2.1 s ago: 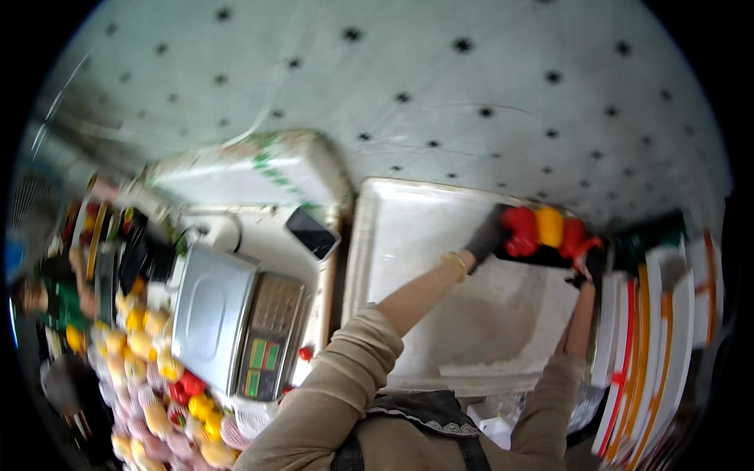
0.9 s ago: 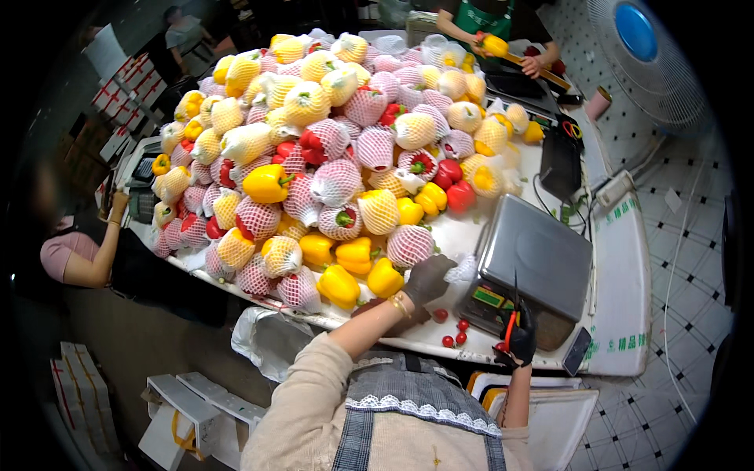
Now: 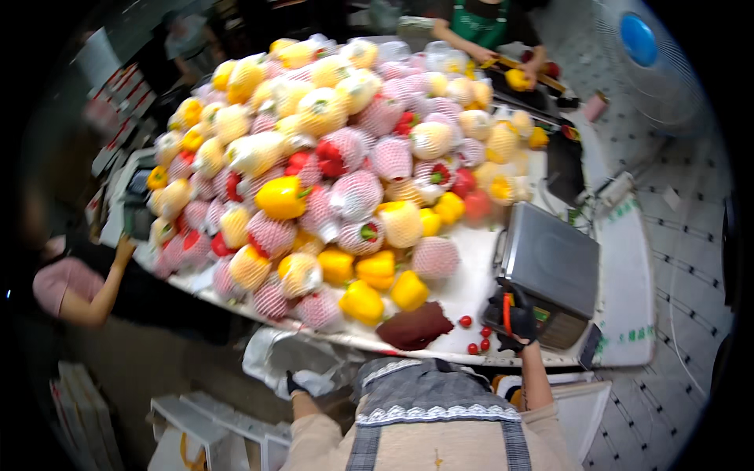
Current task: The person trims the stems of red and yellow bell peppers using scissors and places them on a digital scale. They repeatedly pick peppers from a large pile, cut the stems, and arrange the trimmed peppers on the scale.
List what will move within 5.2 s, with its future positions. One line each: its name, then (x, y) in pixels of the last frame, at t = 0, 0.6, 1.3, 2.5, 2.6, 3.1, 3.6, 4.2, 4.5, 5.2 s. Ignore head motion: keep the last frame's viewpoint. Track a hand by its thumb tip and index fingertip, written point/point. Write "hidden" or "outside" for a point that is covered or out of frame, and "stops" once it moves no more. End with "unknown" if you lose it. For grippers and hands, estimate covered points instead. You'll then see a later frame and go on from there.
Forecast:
orange-handled scissors: (508, 306) (567, 192) (556, 173) (556, 334) (554, 340) (499, 314) (493, 317) (462, 315) (462, 319) (551, 271)
black plastic tray: hidden hidden (562, 160) (540, 257) stops
red bell pepper: (356, 194) (356, 194) (346, 197) (335, 194) (337, 200) (441, 246) (423, 279) (407, 286) (415, 294) (452, 265)
white foam net sleeve: (356, 194) (356, 194) (340, 200) hidden hidden (464, 268) (451, 286) (467, 302) stops
left hand: (287, 364)/(300, 366) (267, 349)/(266, 344) (380, 186)/(372, 173) (339, 208)/(337, 169) (340, 215)/(337, 173) (437, 269)/(408, 227) (395, 284)/(409, 271) (375, 268)/(401, 265) (387, 275)/(405, 275) (429, 257)/(437, 247)
right hand: (498, 303)/(501, 282) (565, 189)/(565, 185) (562, 162)/(564, 161) (551, 334)/(564, 314) (548, 337)/(561, 321) (495, 319)/(487, 306) (477, 310)/(489, 284) (461, 320)/(466, 309) (460, 323)/(465, 315) (551, 267)/(555, 266)

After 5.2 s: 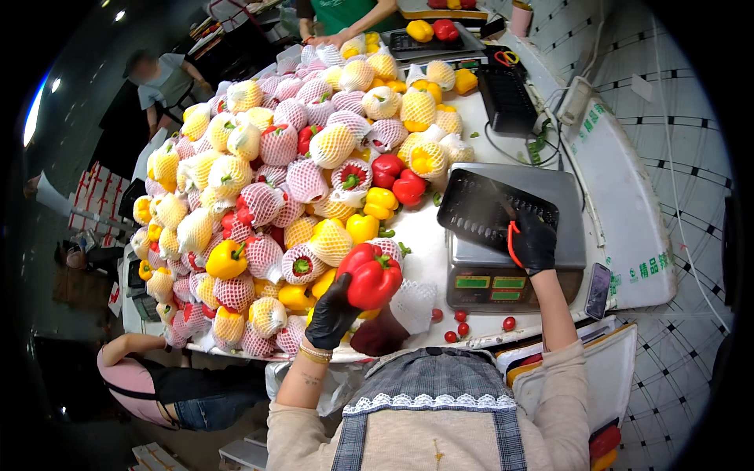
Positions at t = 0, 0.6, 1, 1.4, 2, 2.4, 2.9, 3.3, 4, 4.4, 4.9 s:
orange-handled scissors: (512, 230) (565, 263) (556, 239) (556, 221) (509, 258) (412, 261) (422, 261) (513, 166) (489, 214) (498, 204) (502, 204)
black plastic tray: (495, 214) (522, 247) (510, 233) (498, 225) (502, 217) (502, 217) (502, 217) (495, 222) (501, 212) stops
red bell pepper: (369, 277) (494, 208) (483, 203) (476, 188) (476, 188) (476, 188) (476, 188) (476, 188) (464, 205) (471, 197) (469, 199)
small yellow bell pepper: (426, 160) (426, 160) (426, 160) (427, 157) (406, 187) (379, 263) (396, 273) (409, 227) (427, 160) stops
white foam net sleeve with paper: (426, 160) (426, 160) (426, 160) (426, 157) (406, 187) (382, 257) (413, 308) (410, 276) (405, 227) stops
left hand: (341, 278)/(358, 259) (501, 229)/(480, 183) (491, 222)/(479, 188) (452, 180)/(437, 151) (404, 172)/(396, 162) (346, 271)/(345, 258) (380, 286)/(382, 275) (383, 288)/(386, 275) (447, 232)/(449, 220) (450, 228)/(453, 220) (425, 246)/(431, 232)
right hand: (511, 226)/(516, 223) (566, 253)/(575, 248) (563, 228)/(567, 230) (554, 215)/(564, 219) (489, 258)/(503, 224) (380, 293)/(386, 249) (406, 272)/(399, 260) (501, 157)/(509, 147) (479, 227)/(489, 186) (475, 219)/(493, 177) (478, 220)/(493, 177)

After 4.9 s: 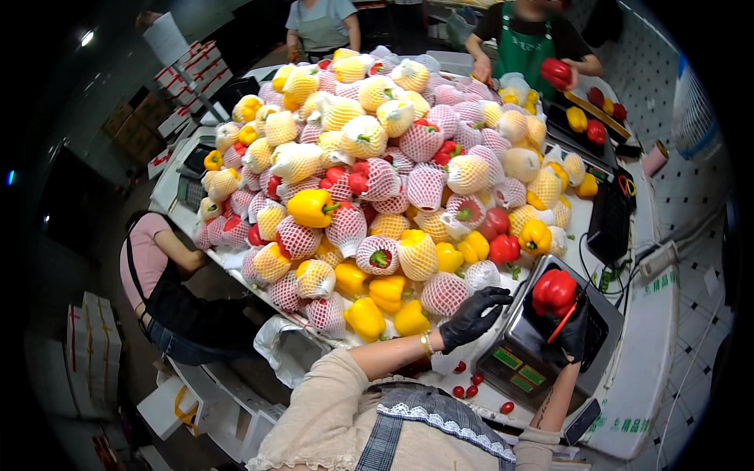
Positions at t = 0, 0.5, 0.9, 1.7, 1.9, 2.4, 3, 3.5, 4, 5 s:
orange-handled scissors: (570, 312) (583, 318) (509, 340) (457, 326) (413, 312) (380, 325) (408, 347) (456, 360) (477, 365) (425, 367)
yellow bell pepper: (311, 208) (319, 209) (357, 237) (270, 315) (227, 373) (251, 441) (209, 431) stops
left hand: (499, 309)/(510, 301) (325, 225)/(315, 190) (383, 255)/(347, 217) (308, 314)/(263, 303) (241, 370)/(232, 372) (253, 458)/(251, 449) (281, 375)/(284, 371) (352, 305)/(350, 289) (370, 331)/(389, 317) (354, 333)/(358, 297)
right hand: (546, 314)/(576, 286) (577, 303)/(593, 293) (499, 331)/(508, 318) (442, 329)/(438, 321) (404, 316)/(399, 312) (368, 333)/(363, 330) (405, 349)/(399, 339) (440, 354)/(442, 345) (464, 360)/(467, 349) (415, 374)/(421, 358)

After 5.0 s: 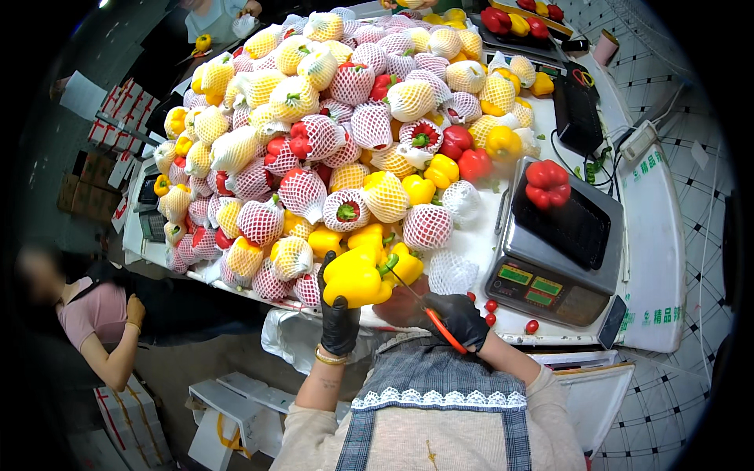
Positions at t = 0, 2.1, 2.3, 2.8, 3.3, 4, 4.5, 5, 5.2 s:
orange-handled scissors: (429, 311) (348, 313) (370, 297) (451, 274) (448, 267) (453, 270) (431, 232) (451, 227) (444, 238)
yellow bell pepper: (358, 277) (274, 441) (242, 448) (242, 448) hidden hidden hidden hidden hidden
large yellow bell pepper: (236, 150) (236, 150) (236, 150) (236, 150) (236, 150) (256, 162) (356, 186) (412, 222) (404, 245)
white foam net sleeve: (236, 150) (236, 150) (236, 150) (236, 150) (236, 150) (259, 166) (361, 201) (427, 212) (421, 231)
left hand: (339, 299)/(333, 261) (293, 447)/(294, 429) (286, 403)/(297, 391) (253, 255)/(225, 252) (285, 219)/(274, 203) (269, 168)/(239, 151) (363, 223)/(332, 169) (399, 260)/(383, 204) (417, 273)/(393, 220)
right hand: (421, 321)/(421, 303) (343, 311)/(335, 318) (365, 297)/(354, 301) (449, 270)/(431, 264) (443, 269)/(435, 262) (449, 266)/(439, 258) (423, 235)/(411, 218) (407, 242)/(428, 204) (415, 254)/(432, 216)

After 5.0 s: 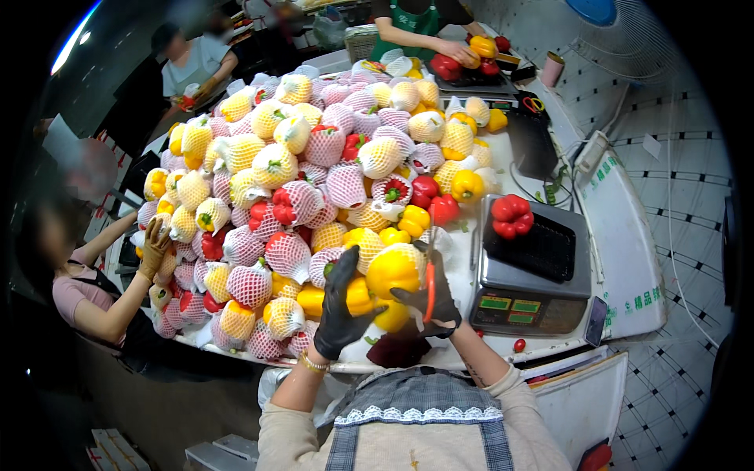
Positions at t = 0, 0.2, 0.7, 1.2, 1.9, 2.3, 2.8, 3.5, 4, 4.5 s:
orange-handled scissors: (430, 271) (425, 282) (455, 306) (432, 335) (546, 285) (570, 235) (554, 233) (558, 241) (570, 257) (581, 264)
red bell pepper: (511, 217) (511, 217) (511, 217) (511, 217) (511, 217) (507, 216) (502, 229) stops
small yellow bell pepper: (468, 186) (468, 186) (468, 186) (468, 186) (468, 186) (468, 186) (468, 186) (469, 185) (492, 158) (570, 202)
large yellow bell pepper: (395, 273) (391, 295) (368, 292) (373, 308) (525, 279) (550, 241) (535, 239) (540, 244) stops
white foam net sleeve: (405, 261) (403, 279) (452, 242) (447, 247) stops
left hand: (387, 308)/(368, 260) (406, 317)/(378, 273) (368, 306)/(360, 277) (367, 330)/(339, 292) (502, 306)/(504, 264) (506, 230)/(502, 192) (491, 246)/(508, 213) (459, 201)/(477, 180) (472, 184)/(497, 169) (487, 178)/(487, 160)
right hand: (393, 291)/(405, 254) (401, 301)/(411, 264) (444, 305)/(455, 282) (426, 346)/(424, 329) (527, 299)/(527, 276) (556, 234)/(550, 230) (535, 230)/(537, 228) (548, 248)/(554, 237) (567, 260)/(566, 251) (584, 276)/(579, 267)

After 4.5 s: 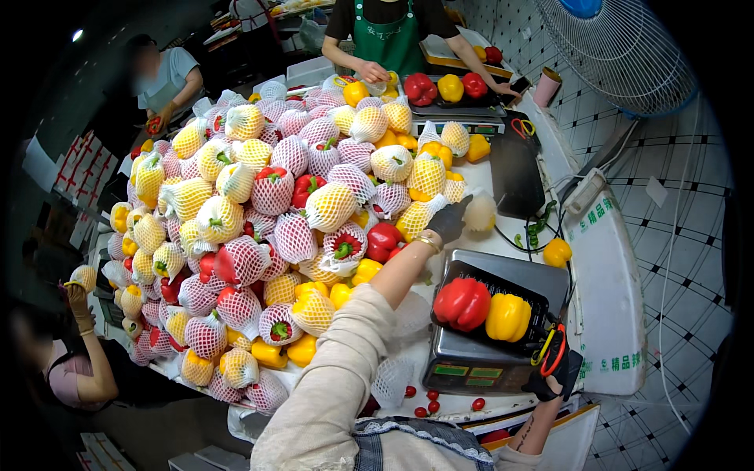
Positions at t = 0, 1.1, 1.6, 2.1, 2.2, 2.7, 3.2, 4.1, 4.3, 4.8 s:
orange-handled scissors: (555, 333) (558, 340) (447, 361) (374, 355) (389, 366) (402, 384) (386, 397) (434, 385) (482, 376) (563, 345)
red bell pepper: (239, 261) (241, 261) (255, 259) (337, 369) (331, 371) (313, 378) (324, 387) (358, 373) (445, 383) (543, 334)
white foam net sleeve: (245, 259) (248, 257) (261, 254) (344, 356) (350, 361) (363, 379) (396, 385) stops
left hand: (463, 222)/(464, 200) (252, 272)/(236, 264) (278, 262)/(240, 240) (329, 374)/(325, 347) (315, 373)/(322, 351) (281, 372)/(307, 352) (294, 382)/(318, 360) (317, 358)/(357, 342) (418, 394)/(431, 366) (458, 311)/(486, 273)
right hand: (555, 349)/(553, 333) (552, 358)/(550, 338) (443, 365)/(430, 346) (361, 359)/(364, 336) (381, 360)/(380, 341) (398, 381)/(402, 363) (384, 400)/(385, 387) (422, 405)/(425, 375) (451, 390)/(457, 356) (563, 337)/(555, 325)

